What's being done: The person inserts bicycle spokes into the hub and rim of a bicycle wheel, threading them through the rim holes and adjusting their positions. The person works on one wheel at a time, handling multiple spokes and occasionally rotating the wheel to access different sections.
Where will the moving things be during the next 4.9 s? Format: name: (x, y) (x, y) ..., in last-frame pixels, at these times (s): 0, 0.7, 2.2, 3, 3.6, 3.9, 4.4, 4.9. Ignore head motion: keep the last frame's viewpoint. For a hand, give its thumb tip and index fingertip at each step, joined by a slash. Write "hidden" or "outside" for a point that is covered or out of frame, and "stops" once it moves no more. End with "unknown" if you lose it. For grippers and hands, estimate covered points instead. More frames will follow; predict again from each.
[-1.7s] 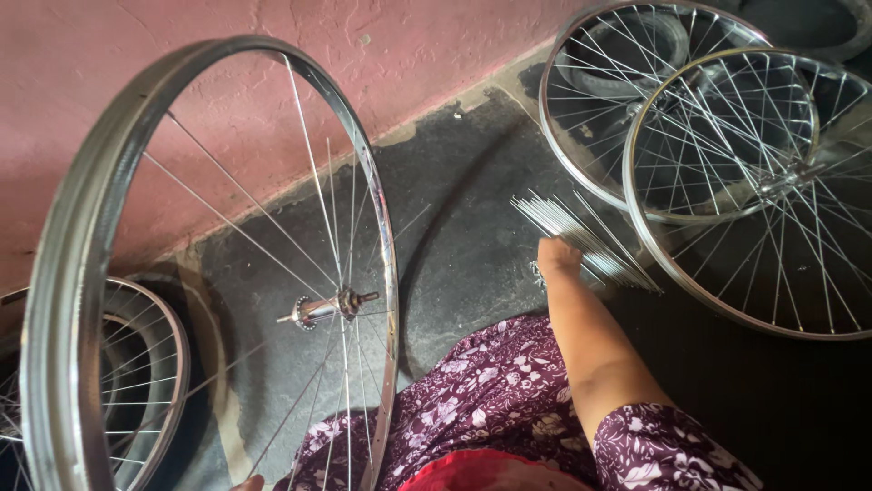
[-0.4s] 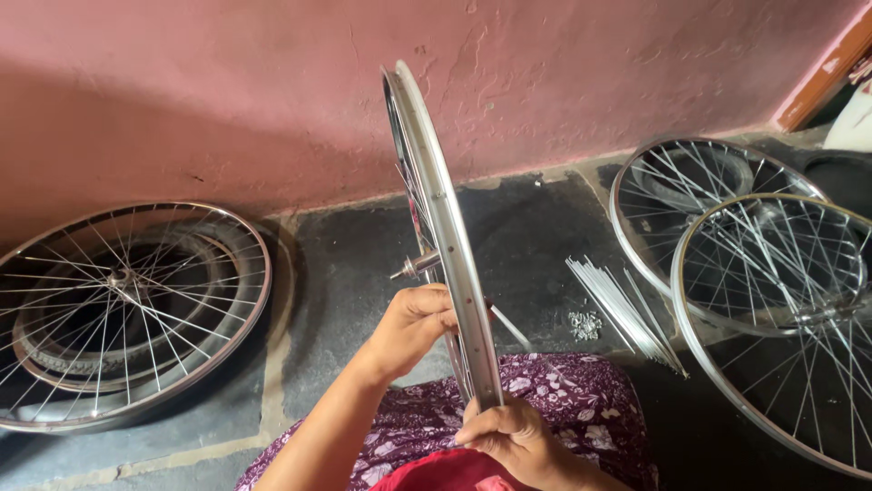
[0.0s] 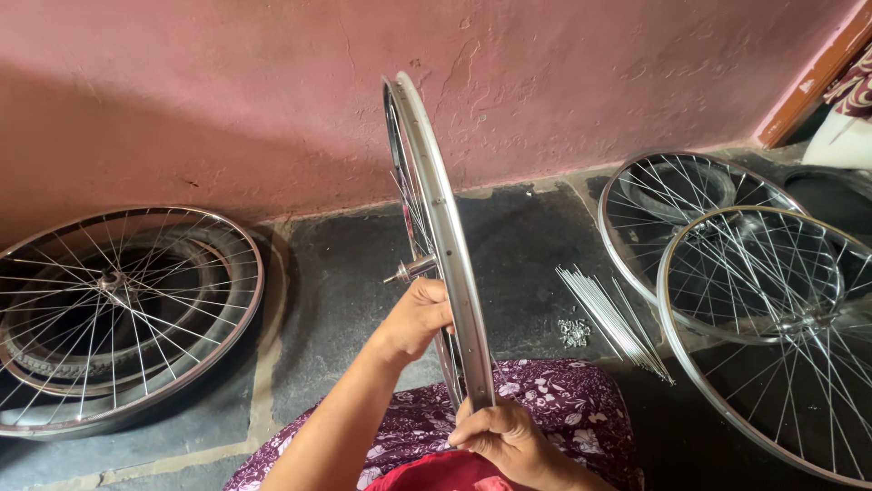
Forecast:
partly laced silver bicycle wheel: (433, 265) (407, 277) (408, 273) (408, 273) (407, 272) (409, 271) (411, 268) (416, 266)
left hand: (460, 310)/(467, 318) (450, 312)/(444, 317) (441, 305)/(454, 299) (442, 303)/(455, 298) (444, 303)/(457, 296) (440, 306)/(459, 305) (441, 305)/(460, 310) (442, 298)/(461, 292)
right hand: (459, 447)/(456, 441) (456, 466)/(448, 460) (453, 310)/(450, 295) (464, 336)/(450, 305) (472, 379)/(488, 336) (461, 420)/(498, 360) (462, 420)/(496, 360) (444, 419)/(480, 351)

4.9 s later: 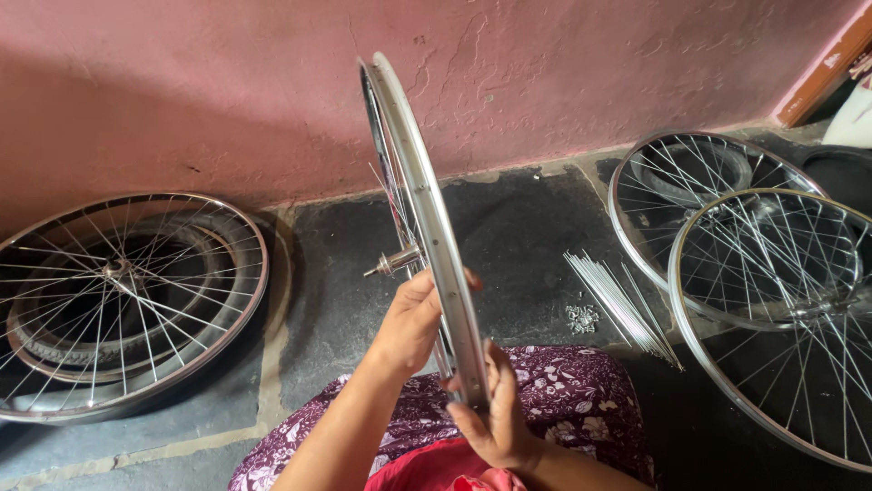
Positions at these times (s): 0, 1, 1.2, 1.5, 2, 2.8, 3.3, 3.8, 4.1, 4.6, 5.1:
partly laced silver bicycle wheel: (420, 254) (403, 248) (402, 250) (392, 247) (424, 257) (411, 253) (400, 247) (401, 267) (396, 268) (395, 265) (398, 257)
left hand: (447, 287)/(467, 280) (318, 316)/(321, 276) (323, 325)/(327, 284) (324, 337)/(327, 299) (373, 364)/(388, 326) (350, 378)/(362, 333) (375, 395)/(362, 357) (332, 378)/(333, 309) (306, 422)/(307, 354) (270, 419)/(267, 344) (276, 422)/(300, 335)
right hand: (450, 407)/(486, 340) (429, 368)/(414, 340) (404, 275)/(397, 268) (387, 255)/(369, 236) (410, 260)/(415, 263) (397, 261)/(400, 230) (404, 256)/(400, 249) (372, 304)/(368, 301) (357, 323)/(353, 321) (566, 278)/(567, 272) (580, 295)/(582, 301)

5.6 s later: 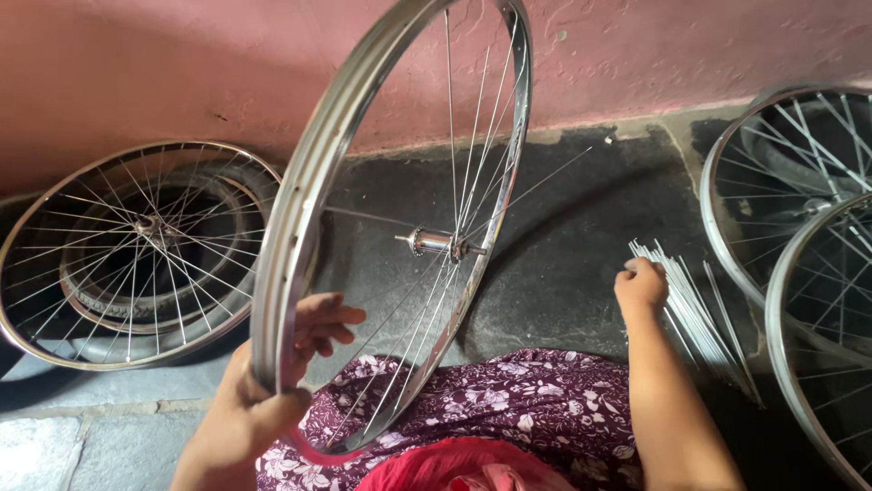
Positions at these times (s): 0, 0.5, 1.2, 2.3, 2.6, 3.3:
partly laced silver bicycle wheel: (432, 243) (434, 235) (446, 257) (439, 251) stops
left hand: (294, 406)/(334, 298) (426, 324)/(433, 288) (459, 319)/(491, 301) (493, 318)/(496, 325) (487, 311)/(492, 329) (492, 295)/(492, 309)
right hand: (628, 265)/(628, 257) (546, 347)/(543, 344) (483, 442)/(480, 434) (492, 468)/(498, 468) (499, 466)/(502, 469) (490, 442)/(493, 445)

